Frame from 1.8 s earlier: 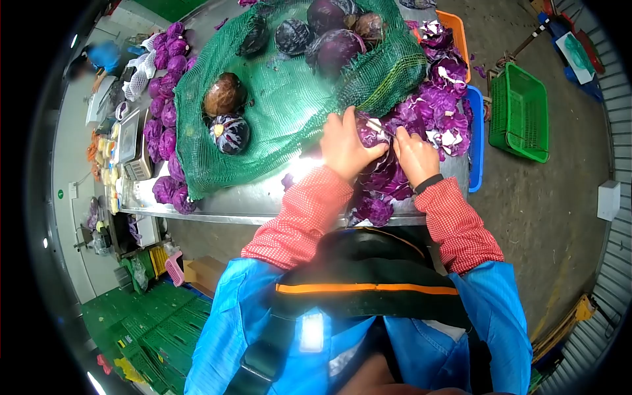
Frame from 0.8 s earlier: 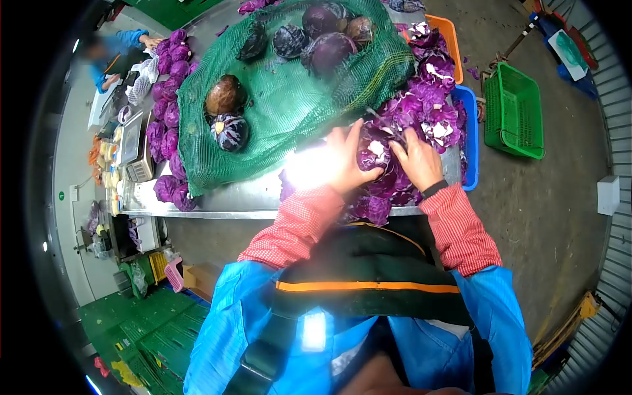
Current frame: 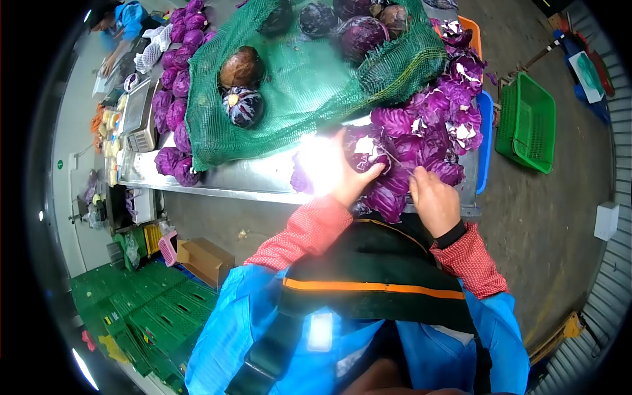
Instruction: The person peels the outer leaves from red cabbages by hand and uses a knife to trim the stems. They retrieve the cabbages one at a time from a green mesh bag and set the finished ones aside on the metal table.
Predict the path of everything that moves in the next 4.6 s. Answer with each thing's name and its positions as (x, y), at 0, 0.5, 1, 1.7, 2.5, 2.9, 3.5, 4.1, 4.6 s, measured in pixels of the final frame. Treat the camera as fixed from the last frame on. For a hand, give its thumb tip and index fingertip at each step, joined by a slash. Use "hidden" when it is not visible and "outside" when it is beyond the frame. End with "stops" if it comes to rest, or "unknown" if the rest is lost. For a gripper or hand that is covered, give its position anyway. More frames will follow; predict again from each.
large red cabbage: (364, 149) (367, 153) (373, 141) (372, 141) (372, 144) (373, 148) (368, 147) (386, 144) (374, 137)
curved knife: (403, 168) (401, 133) (410, 155) (444, 137) (407, 153) (457, 144) (392, 139) (434, 117) (398, 133)
left hand: (380, 168)/(343, 128) (386, 170)/(348, 128) (392, 156)/(354, 117) (390, 157)/(352, 118) (386, 161)/(351, 119) (389, 168)/(352, 125) (376, 168)/(350, 123) (385, 158)/(365, 119) (380, 149)/(366, 111)
right hand: (412, 178)/(420, 177) (403, 144)/(409, 137) (419, 170)/(425, 169) (441, 149)/(443, 149) (416, 171)/(422, 172) (458, 156)/(460, 155) (391, 158)/(398, 145) (430, 138)/(435, 132) (389, 157)/(399, 135)

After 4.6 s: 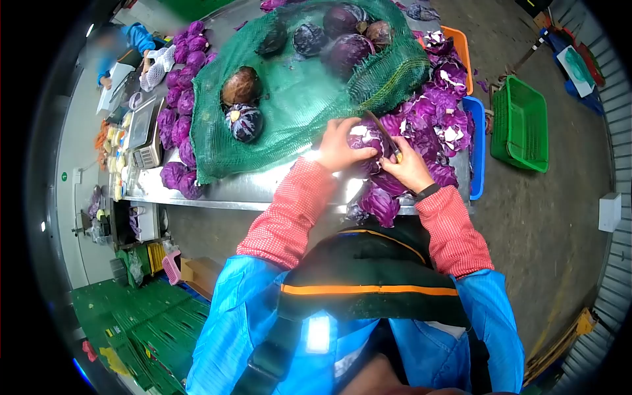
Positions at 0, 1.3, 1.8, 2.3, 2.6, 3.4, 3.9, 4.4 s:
large red cabbage: (365, 143) (359, 154) (360, 156) (363, 156) (366, 157) (374, 161) stops
curved knife: (387, 138) (450, 109) (385, 126) (416, 139) (394, 167) (445, 146) (389, 128) (394, 134)
left hand: (371, 154)/(356, 120) (363, 166)/(355, 128) (367, 172)/(355, 131) (369, 170)/(356, 132) (376, 173)/(360, 135) (376, 176)/(365, 136) (373, 167)/(363, 135) (370, 174)/(379, 158)
right hand: (380, 161)/(389, 141) (428, 120)/(432, 119) (375, 146)/(389, 131) (407, 152)/(424, 145) (407, 179)/(414, 180) (441, 156)/(446, 151) (386, 146)/(394, 143) (389, 145)/(396, 143)

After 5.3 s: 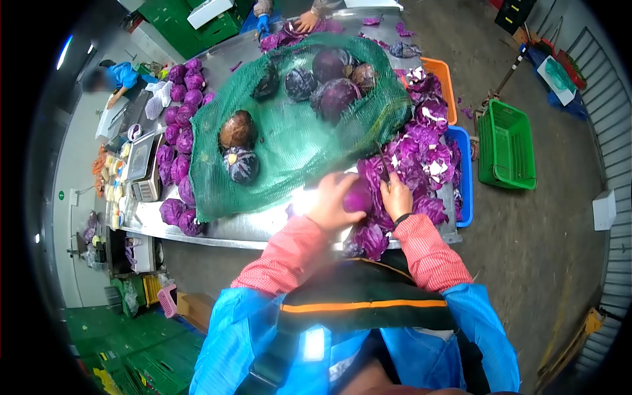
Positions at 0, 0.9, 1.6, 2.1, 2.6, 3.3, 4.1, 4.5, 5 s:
large red cabbage: (354, 197) (335, 203) (328, 204) (329, 210) (335, 195) (337, 207) (332, 214) (346, 230) (353, 231)
curved knife: (385, 168) (353, 176) (385, 177) (398, 143) (360, 182) (367, 189) (380, 178) (373, 176) (369, 179)
left hand: (361, 213)/(356, 175) (313, 190)/(330, 181) (291, 184)/(326, 176) (292, 198)/(322, 188) (336, 200)/(321, 180) (332, 211)/(319, 193) (320, 223)/(316, 191) (335, 242)/(332, 197) (335, 237)/(338, 194)
right hand: (382, 182)/(390, 179) (347, 202)/(360, 176) (381, 195)/(390, 180) (393, 164)/(387, 157) (358, 196)/(364, 181) (361, 200)/(363, 201) (373, 198)/(384, 183) (377, 194)/(380, 187) (368, 200)/(367, 195)

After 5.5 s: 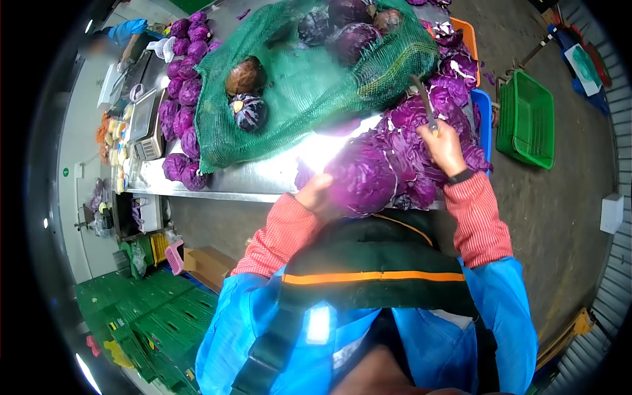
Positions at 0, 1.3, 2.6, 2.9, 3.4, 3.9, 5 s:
large red cabbage: (361, 178) (342, 161) (346, 157) (345, 155) (332, 141) (342, 156) (356, 156)
curved knife: (429, 109) (380, 124) (375, 131) (373, 131) (413, 112) (364, 124) (380, 123)
left hand: (337, 176)/(356, 139) (304, 158)/(336, 147) (302, 139)/(349, 136) (308, 144)/(350, 141) (284, 133)/(332, 123) (301, 141)/(336, 131) (339, 152)/(330, 134)
right hand: (417, 129)/(421, 130) (382, 161)/(380, 120) (378, 152)/(381, 118) (382, 141)/(385, 133) (401, 139)/(410, 113) (366, 144)/(369, 145) (369, 142)/(375, 141)

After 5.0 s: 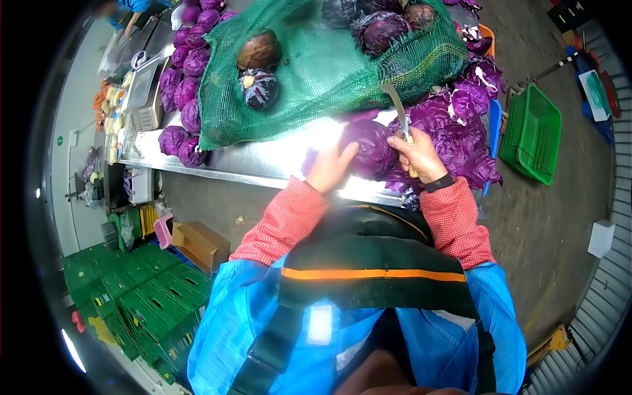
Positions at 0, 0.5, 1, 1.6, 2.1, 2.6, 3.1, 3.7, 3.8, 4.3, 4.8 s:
large red cabbage: (367, 148) (365, 145) (328, 143) (165, 119) stops
small dark red cabbage: hidden hidden hidden hidden hidden (410, 69) (397, 73) (392, 121) (396, 120) (411, 123) (371, 137)
curved knife: (403, 120) (450, 120) (367, 126) (354, 173) (417, 116) (479, 63) (411, 52) (411, 130) (417, 128) (419, 117) (391, 130)
pile of purple cabbage leaves: (450, 138) (450, 138) (450, 138) (450, 138) (476, 122) (493, 74) (483, 77) stops
left hand: (357, 145)/(348, 123) (358, 132)/(352, 119) (277, 129)/(309, 120) (156, 138)/(170, 135) (359, 80)/(356, 76) (436, 125)/(421, 112) (368, 78)/(388, 95) (394, 142)/(375, 99) (401, 139)/(381, 99) (416, 141)/(407, 103) (378, 158)/(349, 120)
right hand: (390, 138)/(395, 138) (437, 135)/(447, 125) (367, 151)/(364, 140) (350, 184)/(352, 172) (418, 139)/(422, 120) (479, 74)/(481, 66) (410, 60)/(417, 63) (416, 149)/(416, 143) (422, 147)/(422, 143) (422, 127)/(424, 126) (395, 143)/(397, 142)

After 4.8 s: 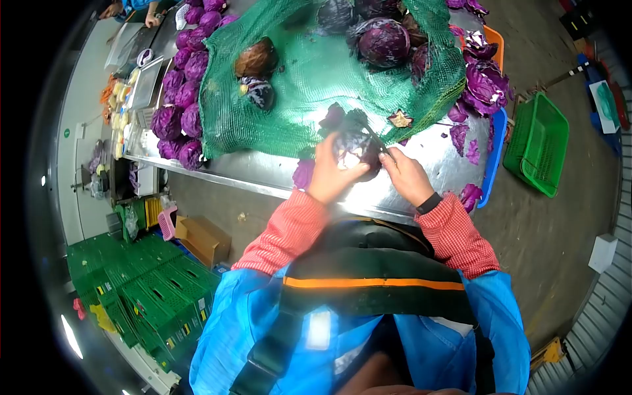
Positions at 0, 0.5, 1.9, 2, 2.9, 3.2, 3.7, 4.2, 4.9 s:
small dark red cabbage: (357, 153) (367, 146) (365, 160) (366, 160) (382, 148) (381, 148) (376, 158) (383, 162) (383, 161)
curved knife: (380, 144) (392, 131) (389, 123) (418, 117) (404, 151) (425, 124) (416, 132) (407, 140) (400, 136)
left hand: (364, 173)/(337, 133) (380, 158)/(348, 114) (370, 178)/(350, 136) (367, 181)/(351, 136) (388, 159)/(373, 112) (385, 165)/(373, 114) (370, 180)/(364, 128) (382, 188)/(382, 133) (382, 182)/(372, 132)
right hand: (382, 158)/(386, 156) (397, 151)/(398, 143) (382, 147)/(395, 133) (407, 138)/(411, 136) (410, 164)/(415, 164) (419, 133)/(427, 124) (429, 145)/(440, 142) (401, 158)/(410, 147) (403, 160)/(409, 150)

